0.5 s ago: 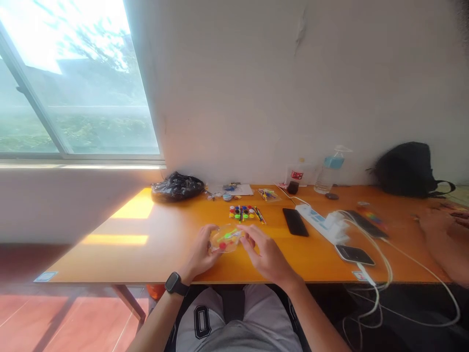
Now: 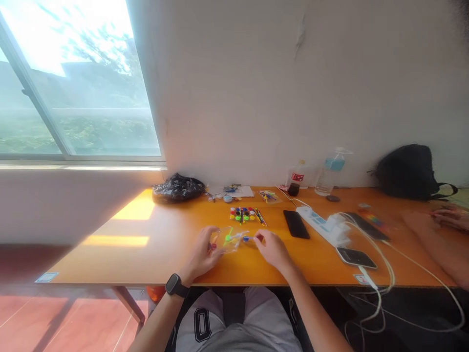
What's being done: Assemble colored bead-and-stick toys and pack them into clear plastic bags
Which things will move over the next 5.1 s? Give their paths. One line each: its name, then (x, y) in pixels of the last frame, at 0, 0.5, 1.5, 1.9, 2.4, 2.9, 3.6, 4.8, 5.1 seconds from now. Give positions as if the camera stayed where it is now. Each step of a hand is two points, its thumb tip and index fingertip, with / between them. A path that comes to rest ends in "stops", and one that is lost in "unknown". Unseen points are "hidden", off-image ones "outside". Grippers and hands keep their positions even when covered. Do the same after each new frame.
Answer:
clear plastic bag: (224, 242) (225, 241) (224, 242) (222, 238) (222, 240) (221, 241) (208, 228) (223, 245) (225, 248)
blue bead-and-stick toy: (246, 240) (246, 227) (216, 248) (214, 245) (214, 245) (214, 248) hidden hidden hidden
yellow bead-and-stick toy: hidden hidden hidden (255, 230) (238, 240) (226, 245) (203, 225) hidden hidden
left hand: (222, 247)/(220, 233) (222, 248)/(221, 233) (221, 246)/(220, 233) (221, 243)/(220, 230) (221, 244)/(220, 230) (223, 246)/(223, 234) (209, 228)/(206, 230) (227, 248)/(223, 243) (229, 252)/(225, 247)
right hand: (257, 237)/(256, 241) (260, 229)/(258, 231) (247, 241)/(240, 239) (265, 225)/(261, 224) (248, 239)/(244, 240) (238, 243)/(230, 237) (241, 242)/(235, 243) (241, 240)/(232, 239) (239, 244)/(230, 243)

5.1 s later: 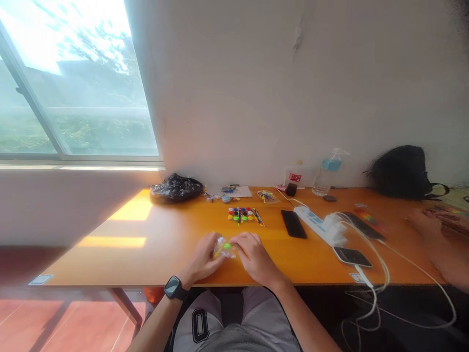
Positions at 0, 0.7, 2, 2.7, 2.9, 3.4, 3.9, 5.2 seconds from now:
clear plastic bag: (224, 248) (223, 250) (232, 239) (230, 260) (234, 268) (233, 272) (232, 268) (234, 273)
red bead-and-stick toy: hidden (216, 258) hidden (233, 267) (238, 278) (236, 281) (237, 276) (239, 282)
blue bead-and-stick toy: hidden hidden hidden (234, 258) (236, 268) (236, 271) (236, 267) (237, 273)
green bead-and-stick toy: (227, 247) (230, 249) (235, 240) (230, 258) (228, 264) (228, 266) (228, 262) (228, 266)
left hand: (228, 253)/(224, 248) (233, 257)/(231, 246) (234, 251)/(234, 244) (233, 248)/(232, 251) (231, 244)/(229, 253) (230, 243)/(227, 256) (227, 241)/(228, 244) (228, 246)/(230, 246)
right hand: (237, 244)/(229, 244) (235, 250)/(227, 243) (244, 235)/(243, 236) (236, 243)/(235, 250) (235, 246)/(241, 258) (239, 239)/(236, 244) (239, 240)/(238, 240) (237, 245)/(234, 247)

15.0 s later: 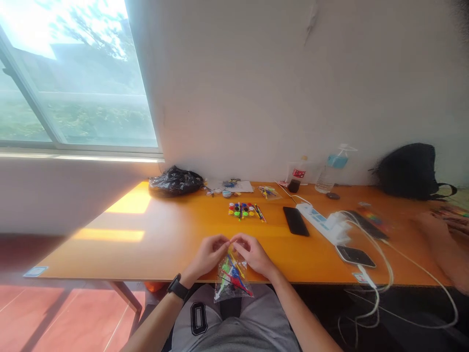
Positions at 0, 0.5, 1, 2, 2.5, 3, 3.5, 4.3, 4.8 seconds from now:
clear plastic bag: (232, 275) (232, 271) (230, 271) (232, 276) (233, 268) (233, 262) (236, 263) (233, 180) (233, 180)
red bead-and-stick toy: (237, 282) (236, 278) (235, 279) (237, 281) (236, 277) (237, 272) (241, 271) hidden hidden
blue bead-and-stick toy: (234, 273) (234, 270) (235, 271) (237, 273) (236, 268) (237, 263) (240, 262) hidden hidden
yellow bead-and-stick toy: (234, 262) (234, 259) (236, 261) (237, 262) (238, 258) (239, 254) (241, 256) hidden hidden
green bead-and-stick toy: (226, 268) (226, 265) (226, 265) (228, 267) (226, 261) (227, 257) (230, 258) hidden hidden
left hand: (231, 243)/(232, 247) (231, 242)/(231, 248) (230, 241)/(226, 251) (232, 243)/(227, 253) (229, 241)/(227, 250) (224, 242)/(229, 241) (229, 242)/(229, 246) (225, 234)/(226, 238) unknown
right hand: (234, 243)/(231, 243) (235, 241)/(234, 240) (234, 241)/(234, 249) (233, 243)/(233, 250) (236, 239)/(235, 244) (240, 238)/(238, 239) (242, 240)/(239, 240) (266, 218)/(256, 218) (243, 237)/(229, 221)

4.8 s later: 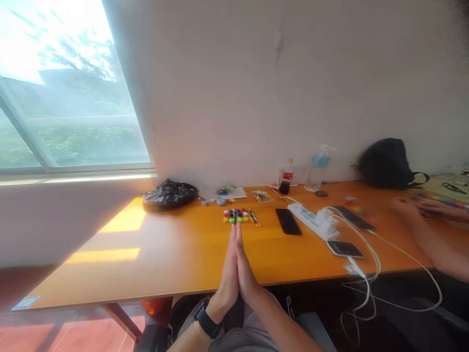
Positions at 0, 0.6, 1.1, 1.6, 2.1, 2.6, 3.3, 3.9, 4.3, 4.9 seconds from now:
right hand: (235, 241)/(222, 228) (217, 288)/(202, 262) (239, 210)/(238, 213) (237, 214)/(236, 214) (236, 213)/(234, 214) (230, 202)/(230, 203) (226, 202)/(226, 205) stops

